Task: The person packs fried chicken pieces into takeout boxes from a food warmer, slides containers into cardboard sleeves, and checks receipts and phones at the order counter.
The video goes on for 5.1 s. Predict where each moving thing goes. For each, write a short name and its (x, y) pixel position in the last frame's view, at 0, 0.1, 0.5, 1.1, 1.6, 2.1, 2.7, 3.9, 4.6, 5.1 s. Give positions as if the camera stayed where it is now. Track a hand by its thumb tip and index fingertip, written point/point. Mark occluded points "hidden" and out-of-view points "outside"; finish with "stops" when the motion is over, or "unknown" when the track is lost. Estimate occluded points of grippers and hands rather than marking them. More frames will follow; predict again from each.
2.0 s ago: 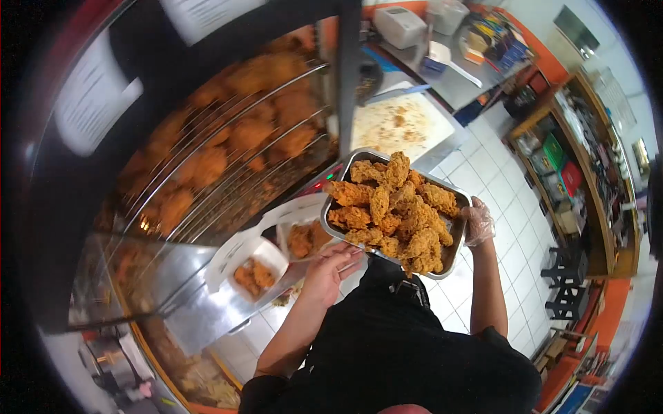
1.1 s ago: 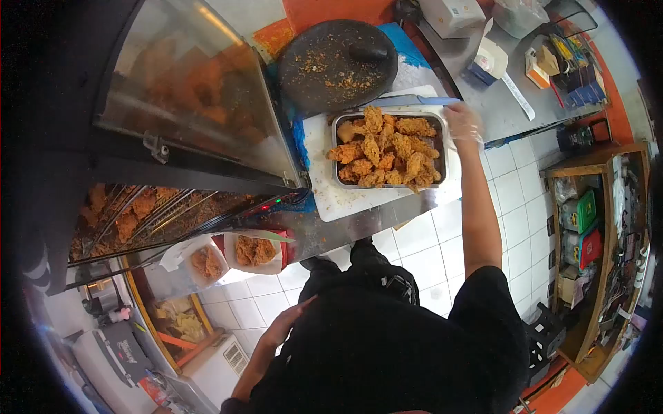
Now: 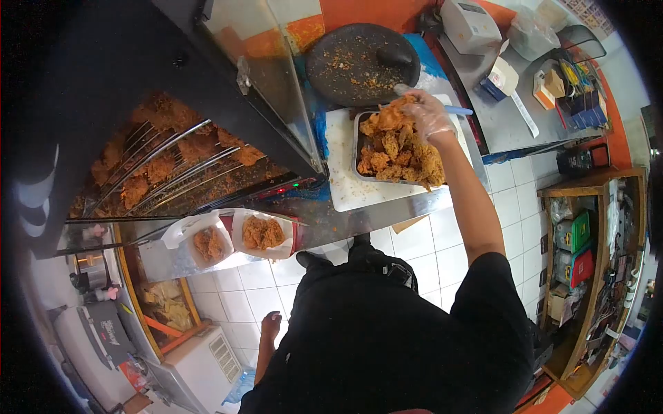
white and red takeout box: (263, 232) (263, 232) (263, 232) (263, 232) (263, 232) (263, 232) (263, 232) (249, 232) (241, 237) (241, 237)
fried chicken drumstick: (392, 114) (402, 112) (409, 123) (220, 248) (210, 245) (216, 239) stops
left hand: (279, 316)/(278, 311) (280, 314)/(279, 309) (264, 309)/(262, 305) (196, 266)/(188, 256) (193, 267)/(185, 255) (195, 267)/(186, 254) (194, 265)/(181, 256) (244, 268)/(223, 244) (213, 335)/(228, 322) (229, 329)/(227, 321)
right hand: (406, 108)/(403, 97) (419, 104)/(417, 94) (430, 106)/(417, 100) (216, 226)/(218, 225) (209, 233)/(209, 232) (208, 230)/(206, 224) (204, 257)/(206, 249) (260, 242)/(268, 228) (287, 253)/(294, 239) (183, 227)/(180, 215)

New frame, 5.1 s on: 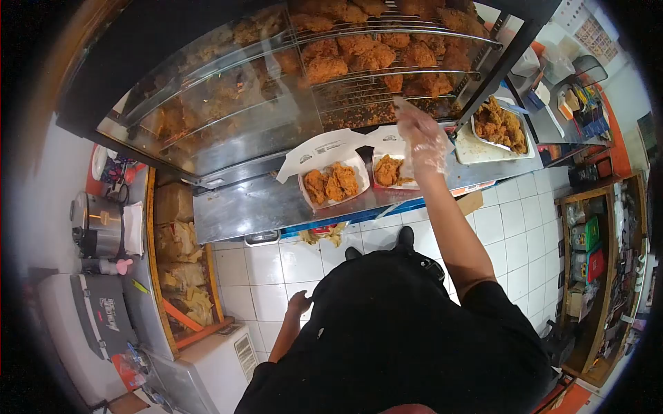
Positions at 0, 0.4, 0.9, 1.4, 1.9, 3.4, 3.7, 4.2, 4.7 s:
large fried chicken piece: (326, 68) hidden hidden hidden hidden hidden (330, 68) (347, 65) (349, 65)
left hand: (314, 297)/(307, 289) (311, 302)/(309, 298) (310, 305)/(310, 304) (311, 304)/(308, 301) (315, 299)/(313, 297) (313, 289)/(312, 287) (318, 293)/(315, 290) (314, 289)/(312, 287) (315, 283)/(314, 280)
right hand: (401, 123)/(398, 112) (338, 70)/(333, 55) (320, 79)/(306, 72) (305, 82)/(289, 80) (313, 78)/(297, 78) (322, 82)/(317, 59) (331, 83)/(336, 56) (363, 73)/(368, 60) (366, 71)/(379, 61)

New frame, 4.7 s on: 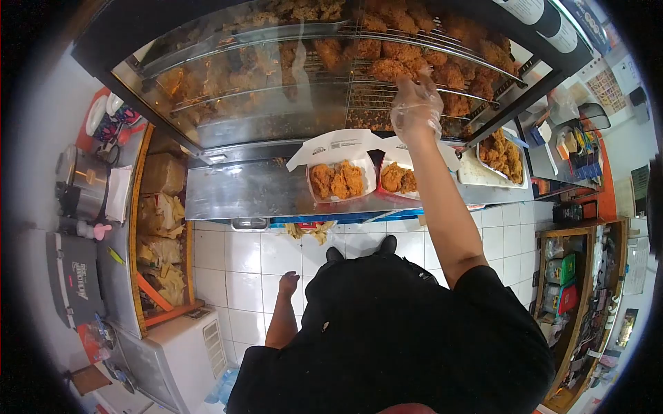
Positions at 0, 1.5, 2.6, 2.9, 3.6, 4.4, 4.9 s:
white and red takeout box: (338, 174) (338, 174) (315, 177) stops
large fried chicken piece: (390, 69) (349, 168) (326, 170) (325, 168) (330, 169) (343, 165) (323, 171)
left hand: (298, 278)/(297, 274) (302, 216)/(299, 209) (298, 204)/(292, 197) (298, 203)/(292, 196) (298, 203)/(293, 198) (341, 206)/(338, 196) (302, 202)/(291, 194)
right hand: (407, 79)/(417, 73) (357, 175)/(361, 164) (336, 182)/(337, 170) (325, 194)/(331, 172) (355, 184)/(352, 181) (342, 172)/(349, 150) (323, 178)/(331, 164)

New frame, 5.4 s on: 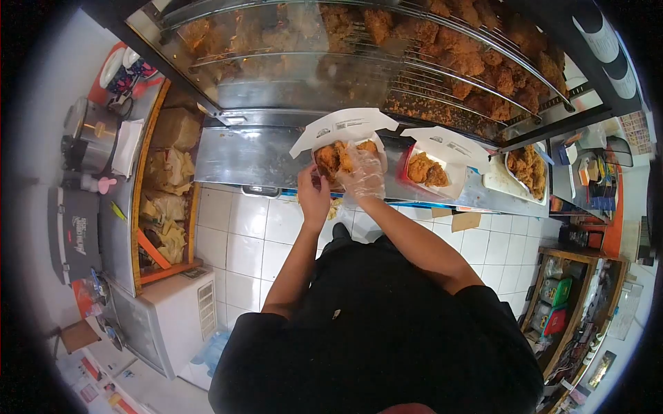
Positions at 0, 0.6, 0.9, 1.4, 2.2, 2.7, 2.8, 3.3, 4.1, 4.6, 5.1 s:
left hand: (323, 178)/(317, 167) (334, 178)/(327, 164) (344, 171)/(339, 157) (363, 168)/(354, 144) (359, 162)/(356, 140) (354, 160)/(353, 148) (354, 159)/(354, 146) (332, 156)/(328, 147) (318, 277)/(321, 273) (315, 258)/(312, 261) (317, 264)/(322, 267)
right hand: (345, 169)/(353, 149) (355, 166)/(357, 143) (373, 158)/(380, 138) (369, 161)/(386, 138) (378, 159)/(382, 140) (373, 150)/(374, 143) (372, 148)/(372, 142) (358, 147)/(358, 144) (436, 211)/(430, 195) (362, 149)/(370, 143) (446, 183)/(450, 179)

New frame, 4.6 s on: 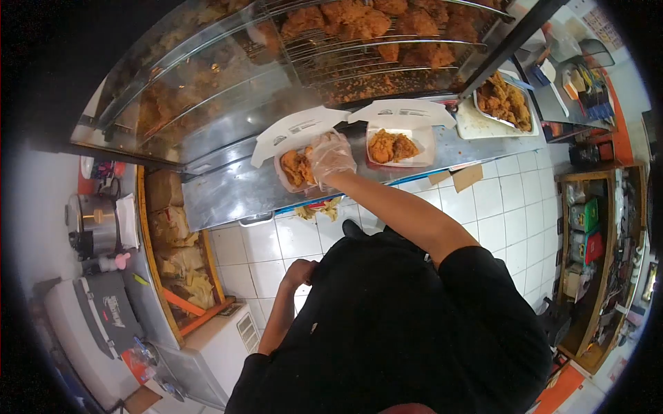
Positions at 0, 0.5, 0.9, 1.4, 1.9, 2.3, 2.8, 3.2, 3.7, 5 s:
small fried chicken piece: (405, 148) (405, 148) (402, 146) (395, 138) stops
left hand: (315, 266)/(316, 270) (314, 272)/(322, 273) (344, 224)/(340, 218) (377, 182)/(377, 162) (376, 182)/(375, 161) (345, 235)/(349, 224) (329, 316)/(329, 312) (311, 310)/(310, 300) (312, 298)/(314, 292) (310, 285)/(311, 278)
right hand: (313, 152)/(320, 144) (412, 152)/(415, 146) (405, 151)/(410, 143) (396, 143)/(403, 125) (398, 143)/(403, 134) (439, 149)/(436, 139) (448, 160)/(446, 157) (437, 153)/(436, 147) (440, 159)/(441, 154) (397, 137)/(405, 127)

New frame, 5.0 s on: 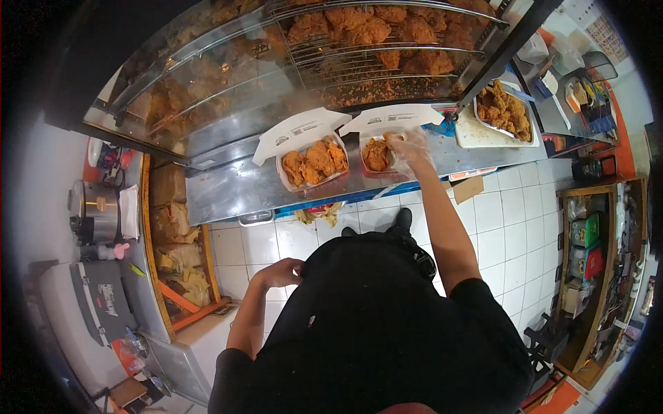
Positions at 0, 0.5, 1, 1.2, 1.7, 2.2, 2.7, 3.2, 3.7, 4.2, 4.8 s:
metal tray of fried chicken: (503, 112) (503, 112) (503, 112) (503, 112) (503, 112) (503, 112) (503, 112) (506, 114) (502, 132) (497, 146) (490, 169)
left hand: (303, 283)/(304, 276) (308, 288)/(310, 281) (320, 223)/(315, 211) (329, 199)/(319, 188) (314, 231)/(305, 223) (354, 196)/(352, 191) (388, 221)/(392, 214) (414, 206)/(413, 198) (474, 137)/(470, 126) (461, 154)/(460, 149) (446, 205)/(444, 197)
right hand: (396, 142)/(404, 133) (381, 154)/(391, 151) (407, 145)/(394, 135) (338, 198)/(328, 186) (327, 216)/(316, 217) (424, 183)/(389, 187) (497, 173)/(490, 163) (488, 126)/(489, 127) (503, 165)/(505, 162) (504, 180)/(506, 168) (506, 204)/(506, 191)

